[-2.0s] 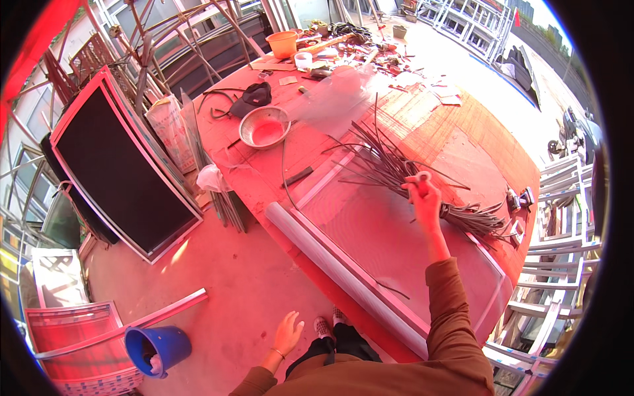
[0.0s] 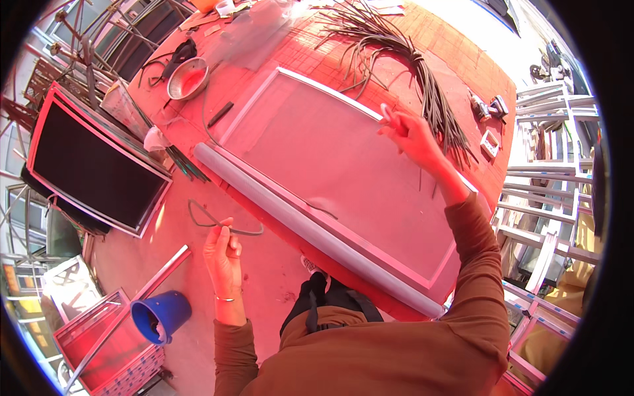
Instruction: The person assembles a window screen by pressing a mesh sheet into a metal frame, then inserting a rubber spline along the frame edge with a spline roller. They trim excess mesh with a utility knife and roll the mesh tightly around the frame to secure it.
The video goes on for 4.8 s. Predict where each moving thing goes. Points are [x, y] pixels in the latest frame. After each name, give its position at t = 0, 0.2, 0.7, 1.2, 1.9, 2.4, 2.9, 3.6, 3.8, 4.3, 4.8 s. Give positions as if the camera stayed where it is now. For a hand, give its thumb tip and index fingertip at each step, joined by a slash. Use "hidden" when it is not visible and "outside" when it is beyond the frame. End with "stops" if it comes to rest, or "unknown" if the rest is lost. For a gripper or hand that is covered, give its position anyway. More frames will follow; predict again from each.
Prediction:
red-handled spline roller: [393, 120] [317, 251] [459, 260] [347, 225] [346, 222] [343, 219] [342, 222] [345, 221] [347, 222] [360, 222] [348, 227]
black rubber spline strip: [220, 226] [283, 228] [347, 242] [325, 209] [382, 224] [384, 229] [385, 230] [384, 231] [384, 232] [383, 221] [382, 223]
left hand: [221, 229]/[224, 220] [282, 229]/[286, 225] [314, 228]/[323, 233] [371, 254]/[374, 254] [332, 233]/[327, 215] [327, 226]/[320, 212] [328, 230]/[323, 220] [332, 231]/[329, 216] [335, 232]/[332, 217] [341, 239]/[343, 225] [345, 241]/[344, 229]
right hand: [395, 124]/[395, 119] [318, 256]/[314, 245] [461, 262]/[462, 261] [349, 228]/[350, 222] [340, 227]/[347, 222] [342, 223]/[346, 220] [343, 224]/[343, 220] [344, 228]/[347, 222] [345, 227]/[350, 222] [355, 228]/[358, 219] [351, 232]/[354, 228]

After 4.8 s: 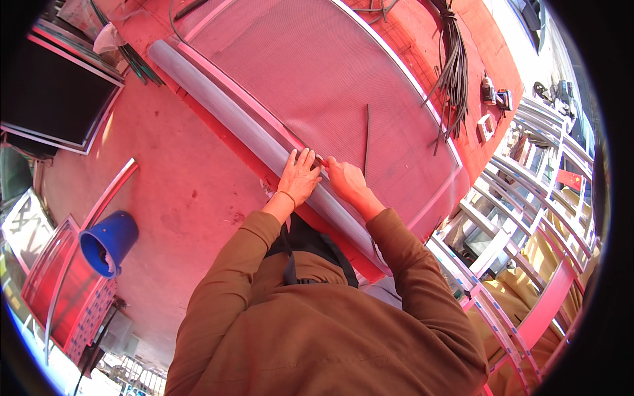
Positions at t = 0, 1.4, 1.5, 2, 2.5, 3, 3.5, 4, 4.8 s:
red-handled spline roller: [326, 163] [361, 185] [362, 187] [355, 185] [335, 170] [325, 166] [364, 211] [413, 232] [402, 233]
black rubber spline strip: [366, 168] [344, 178] [344, 180] [354, 198] [366, 218] [372, 234] [351, 195] [378, 210] [379, 219]
left hand: [319, 178]/[319, 164] [320, 184]/[322, 164] [321, 186]/[323, 166] [328, 187]/[329, 167] [328, 188]/[327, 168] [328, 185]/[326, 166] [327, 185]/[327, 166] [334, 192]/[334, 173] [377, 240]/[381, 230]
right hand: [328, 169]/[332, 166] [359, 190]/[363, 186] [361, 193]/[365, 190] [357, 190]/[361, 188] [340, 176]/[341, 173] [328, 173]/[333, 170] [360, 218]/[370, 212] [403, 235]/[409, 235] [398, 238]/[402, 234]

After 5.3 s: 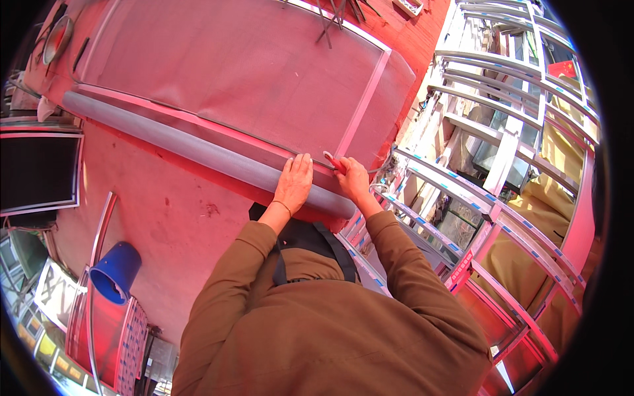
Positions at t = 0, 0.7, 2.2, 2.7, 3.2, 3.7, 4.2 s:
red-handled spline roller: [337, 164] [335, 167] [325, 164] [327, 161] [284, 147] [275, 142] [312, 160]
black rubber spline strip: [313, 160] [287, 150] [283, 149] [268, 141] [269, 145] [265, 142] [284, 148]
left hand: [310, 177]/[310, 158] [326, 185]/[327, 167] [316, 180]/[316, 165] [300, 172]/[295, 150] [289, 169]/[282, 147] [282, 165]/[273, 145] [273, 162]/[266, 146]
right hand: [335, 172]/[340, 167] [340, 173]/[337, 160] [331, 170]/[334, 169] [331, 166]/[331, 159] [290, 150]/[288, 142] [281, 147]/[283, 143] [318, 163]/[319, 159]

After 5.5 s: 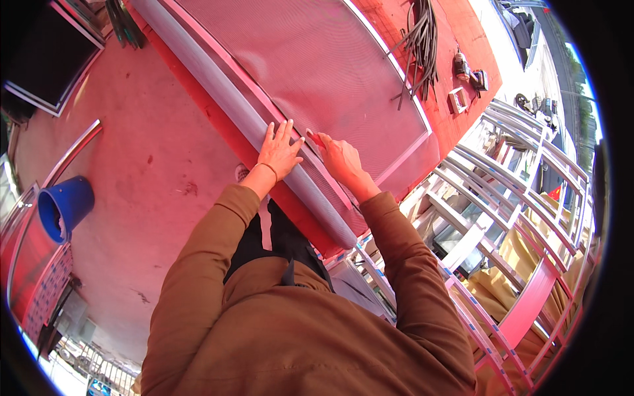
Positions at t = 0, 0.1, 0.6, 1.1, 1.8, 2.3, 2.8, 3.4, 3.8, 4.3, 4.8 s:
red-handled spline roller: [316, 139] [310, 134] [301, 133] [295, 127] [260, 81] [243, 68] [271, 95] [215, 39] [248, 41] [296, 34] [296, 34]
black rubber spline strip: [312, 148] [308, 144] [331, 177] [331, 177] hidden hidden hidden hidden hidden hidden hidden
roll of grey mesh: [248, 123] [248, 123] [248, 123] [248, 123] [248, 123] [248, 123] [248, 123] [248, 123] [248, 123] [248, 123] [197, 76]
left hand: [300, 159]/[302, 138] [301, 159]/[302, 138] [301, 159]/[299, 137] [266, 146]/[260, 125] [235, 93]/[232, 71] [222, 72]/[218, 56] [214, 60]/[210, 46] [208, 57]/[204, 42] [206, 65]/[204, 50] [170, 38]/[171, 21] [153, 3]/outside
right hand: [324, 150]/[321, 138] [317, 143]/[314, 133] [306, 140]/[308, 136] [305, 134]/[303, 131] [263, 87]/[266, 85] [244, 70]/[248, 72] [272, 98]/[274, 98] [216, 44]/[221, 43] [242, 41]/[249, 46] [211, 4]/outside outside

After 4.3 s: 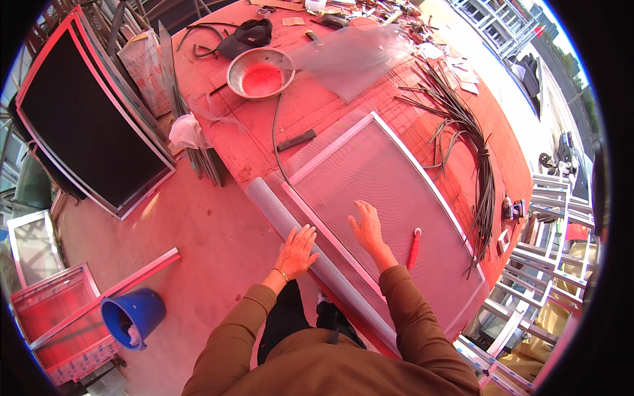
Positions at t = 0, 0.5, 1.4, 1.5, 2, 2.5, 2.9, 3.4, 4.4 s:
black utility knife: [295, 141] [291, 147] [311, 166] [307, 168] [304, 172] [298, 184] [288, 186] [289, 188] [295, 201]
roll of grey mesh: [321, 262] [332, 282] [326, 284] [327, 284] [330, 286] [332, 283] [331, 286] [334, 287] [324, 288]
left hand: [318, 255]/[315, 235] [288, 203]/[281, 181] [276, 188]/[272, 172] [276, 187]/[273, 173] [276, 186]/[272, 174] [275, 182]/[272, 181] stops
right hand: [350, 219]/[356, 202] [302, 148]/[298, 138] [319, 178]/[312, 178] [315, 180]/[307, 182] [310, 181]/[296, 188] [301, 195]/[305, 192] [292, 195]/[295, 186] [295, 200]/[299, 193] [300, 207]/[301, 204]

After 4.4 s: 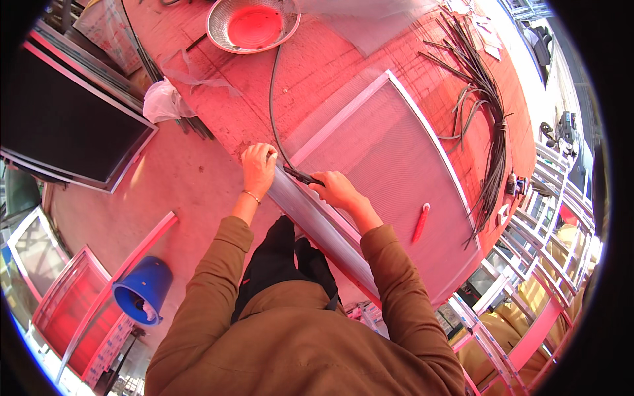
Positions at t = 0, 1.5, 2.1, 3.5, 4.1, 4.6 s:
black utility knife: [304, 178] [305, 174] [305, 182] [352, 229] [386, 266] [402, 285]
roll of grey mesh: [327, 241] [326, 234] [328, 238] [347, 260] [359, 270] [371, 282]
left hand: [275, 154]/[273, 153] [278, 157]/[273, 155] [277, 158]/[273, 156] [311, 239]/[322, 217] [337, 264]/[355, 252] [361, 283]/[376, 276]
right hand: [311, 186]/[310, 179] [313, 182]/[315, 178] [311, 193]/[316, 190] [361, 240]/[362, 238] [391, 274]/[391, 272] [406, 291]/[406, 290]

